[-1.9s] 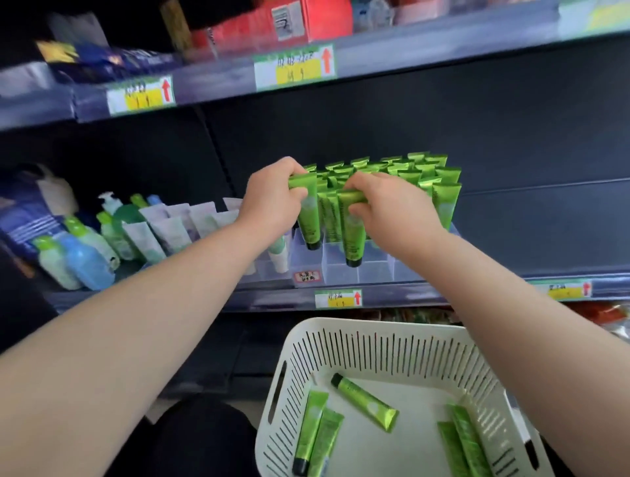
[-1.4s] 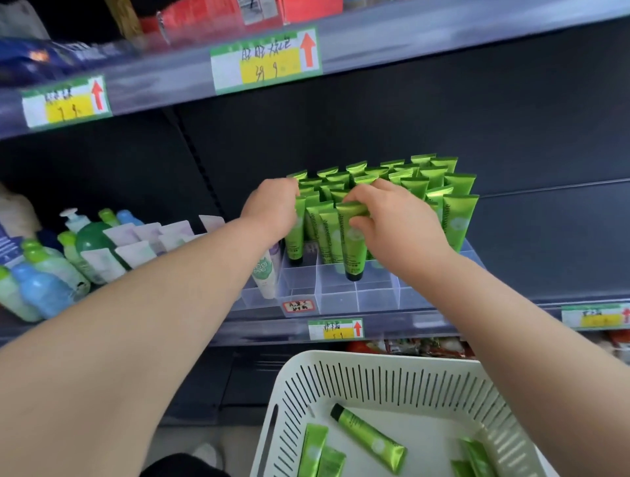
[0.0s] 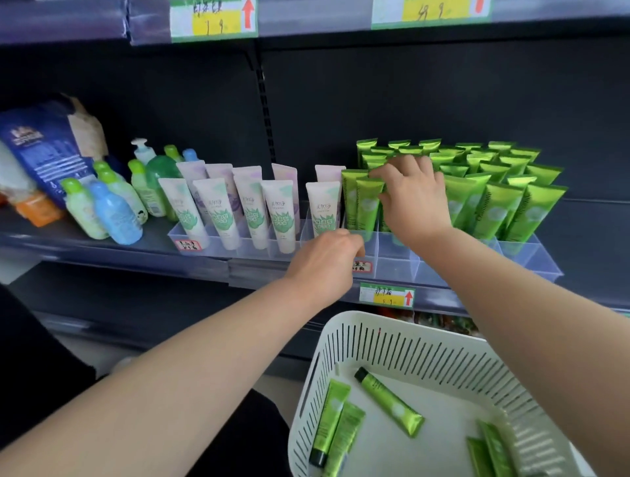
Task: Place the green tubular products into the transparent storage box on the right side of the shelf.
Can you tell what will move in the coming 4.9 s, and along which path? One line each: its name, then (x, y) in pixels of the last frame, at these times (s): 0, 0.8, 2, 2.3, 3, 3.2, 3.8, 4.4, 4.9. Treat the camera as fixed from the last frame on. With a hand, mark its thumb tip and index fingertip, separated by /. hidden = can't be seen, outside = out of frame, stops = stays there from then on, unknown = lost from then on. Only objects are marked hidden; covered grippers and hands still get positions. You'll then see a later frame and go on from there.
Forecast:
green tube with black cap: (390, 401) (390, 401) (441, 454) (459, 456) (458, 446) (453, 427) (553, 248) (525, 235) (530, 235)
green tube with black cap: (343, 440) (343, 440) hidden hidden (355, 452) (365, 439) (499, 249) (497, 228) (502, 240)
left hand: (341, 257)/(360, 248) (357, 398)/(365, 392) (353, 431)/(352, 421) (368, 446)/(362, 413) (365, 430)/(368, 419) (386, 412)/(389, 410) (508, 210)/(510, 200) (508, 196)/(509, 187) (511, 195)/(516, 186)
right hand: (392, 192)/(378, 168) (437, 428)/(422, 402) (448, 425)/(439, 420) (466, 422)/(448, 418) (466, 417)/(448, 407) (462, 402)/(444, 392) (606, 225)/(588, 206) (564, 217)/(537, 195) (578, 223)/(559, 186)

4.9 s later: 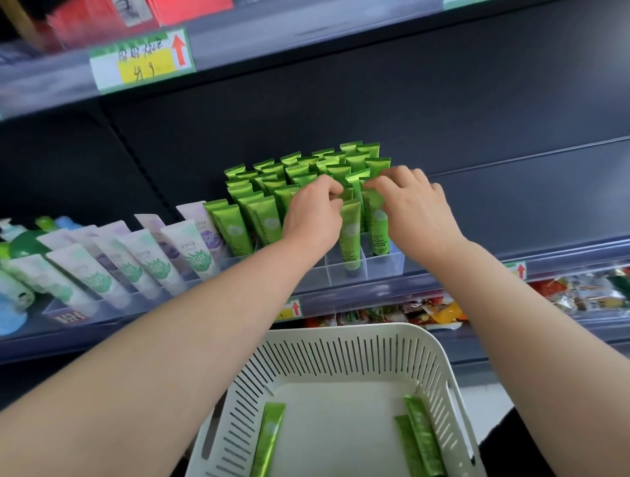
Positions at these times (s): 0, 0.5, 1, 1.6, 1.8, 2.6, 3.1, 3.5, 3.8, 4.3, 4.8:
green tube with black cap: (409, 447) (409, 447) (409, 447) (325, 466) (322, 468) (322, 468) outside (333, 432) (312, 441) (262, 325) (248, 233)
green tube with black cap: (424, 437) (424, 437) (424, 437) (337, 466) (332, 459) (331, 454) (340, 427) (344, 395) (347, 399) (310, 329) (284, 235)
left hand: (335, 196)/(340, 186) (330, 277)/(343, 267) (299, 410)/(310, 393) (294, 415)/(305, 399) (286, 416)/(295, 400) (294, 428)/(299, 419) (330, 440)/(324, 431) (324, 452)/(316, 421) (317, 423)/(315, 418) (258, 307)/(261, 292) (242, 212)/(244, 194)
right hand: (395, 205)/(371, 178) (404, 305)/(375, 285) (394, 408)/(389, 387) (344, 440)/(346, 393) (347, 430)/(343, 402) (329, 425)/(328, 408) (328, 403)/(315, 393) (336, 375)/(321, 369) (337, 375)/(326, 368) (316, 295)/(304, 286) (300, 216)/(279, 201)

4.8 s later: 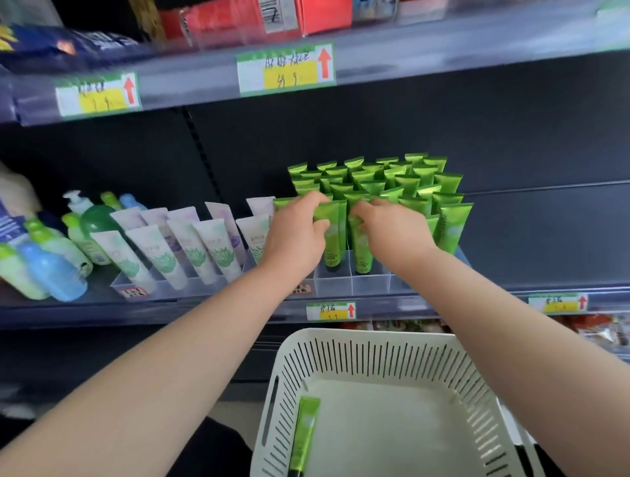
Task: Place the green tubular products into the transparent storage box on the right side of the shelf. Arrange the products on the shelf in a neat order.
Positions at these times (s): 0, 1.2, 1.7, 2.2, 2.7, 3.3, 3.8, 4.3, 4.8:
green tube with black cap: (304, 437) (304, 437) (308, 426) (345, 439) (353, 371) (294, 240) (297, 252) (340, 266) (340, 266)
green tube with black cap: (331, 236) (337, 251) stops
green tube with black cap: (361, 242) (373, 249) stops
left hand: (325, 215)/(328, 198) (319, 351)/(334, 340) (308, 425)/(305, 424) (339, 441)/(335, 433) (357, 363)/(355, 355) (289, 219)/(285, 204) (293, 220)/(298, 208) (421, 198)/(433, 195) (432, 173)/(447, 176)
right hand: (376, 224)/(355, 207) (383, 380)/(358, 363) (393, 405)/(384, 394) (403, 402)/(399, 392) (390, 363)/(381, 352) (353, 237)/(339, 232) (381, 247)/(370, 247) (478, 220)/(471, 206) (478, 207)/(467, 204)

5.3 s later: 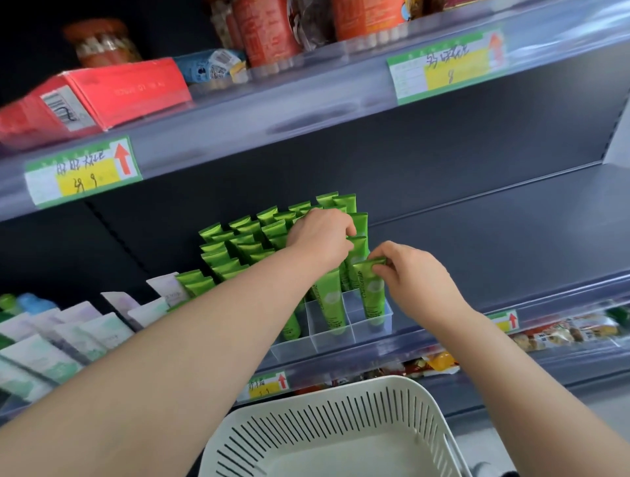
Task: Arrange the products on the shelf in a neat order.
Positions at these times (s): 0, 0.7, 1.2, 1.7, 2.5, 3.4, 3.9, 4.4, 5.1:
green tube with black cap: (290, 327) (290, 327) (290, 327) (290, 327) (290, 327) (290, 327) (276, 310) (288, 320) (288, 324)
left hand: (351, 238)/(355, 227) (354, 218)/(346, 230) (348, 222)/(351, 220) (317, 218)/(323, 219) (315, 243)/(317, 247) (312, 231)/(318, 227) (244, 235)/(261, 227) (260, 248)/(272, 240) (270, 241)/(274, 247)
right hand: (376, 261)/(370, 255) (398, 274)/(383, 251) (405, 270)/(387, 248) (370, 250)/(355, 232) (333, 253)/(326, 255) (346, 243)/(334, 239) (273, 278)/(267, 271) (275, 282)/(277, 281) (291, 262)/(305, 271)

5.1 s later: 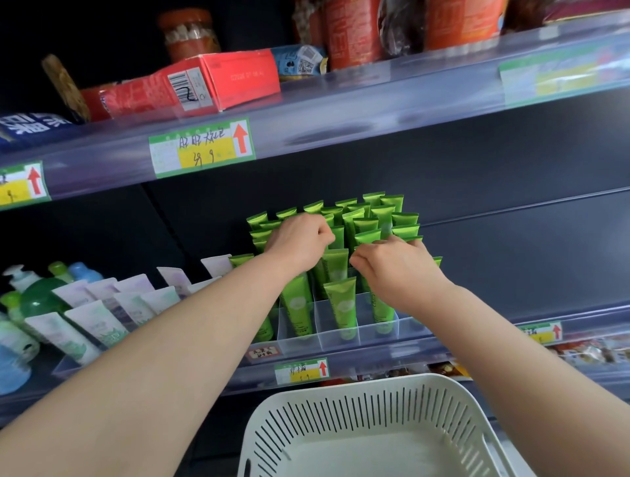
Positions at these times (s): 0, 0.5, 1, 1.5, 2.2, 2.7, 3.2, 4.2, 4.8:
left hand: (326, 232)/(329, 238) (327, 227)/(334, 228) (297, 224)/(307, 224) (259, 238)/(273, 238) (289, 251)/(294, 254) (278, 242)/(291, 240) (275, 228)/(287, 229) (240, 252)/(250, 249) (245, 240)/(249, 248)
right hand: (353, 253)/(362, 263) (363, 248)/(367, 258) (336, 250)/(332, 250) (307, 272)/(298, 281) (331, 263)/(314, 256) (322, 255)/(318, 256) (309, 249)/(301, 249) (249, 272)/(266, 281) (287, 258)/(283, 265)

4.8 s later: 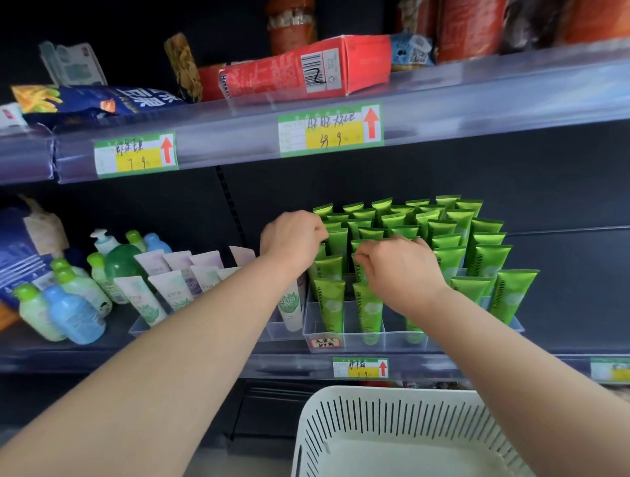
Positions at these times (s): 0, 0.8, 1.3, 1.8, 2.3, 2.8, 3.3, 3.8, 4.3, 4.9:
green tube with black cap: (510, 296) (510, 296) (510, 296) (510, 296) (510, 296) (510, 296) (510, 296) (531, 298) (560, 295) (609, 294)
green tube with black cap: (468, 293) (468, 293) (468, 293) (468, 293) (468, 293) (468, 293) (468, 293) (570, 356) (617, 357) outside
green tube with black cap: (331, 308) (331, 308) (331, 308) (331, 308) (331, 308) (331, 308) (331, 308) (353, 308) (379, 307) (419, 305)
green tube with black cap: (369, 312) (369, 312) (369, 312) (369, 312) (369, 312) (369, 312) (369, 312) (395, 311) (421, 310) (463, 308)
green tube with black cap: (414, 331) (414, 331) (414, 331) (414, 331) (414, 331) (414, 331) (414, 331) (453, 316) (483, 315) (534, 315)
transparent divided storage box: (411, 329) (411, 329) (411, 329) (411, 329) (411, 329) (410, 334) (412, 334) (434, 334) (456, 333) (498, 330)
left hand: (321, 229)/(323, 238) (330, 233)/(337, 231) (325, 234)/(334, 234) (317, 295)/(317, 278) (308, 344)/(305, 324) (309, 349)/(311, 330) (309, 353)/(315, 334) (332, 350)/(338, 338) (375, 363)/(373, 328) (425, 379)/(425, 326)
right hand: (367, 251)/(360, 259) (403, 256)/(378, 241) (426, 280)/(394, 258) (433, 342)/(424, 321) (431, 362)/(440, 326) (434, 366)/(437, 324) (432, 370)/(440, 324) (453, 367)/(463, 329) (482, 368)/(492, 327) (527, 369)/(538, 326)

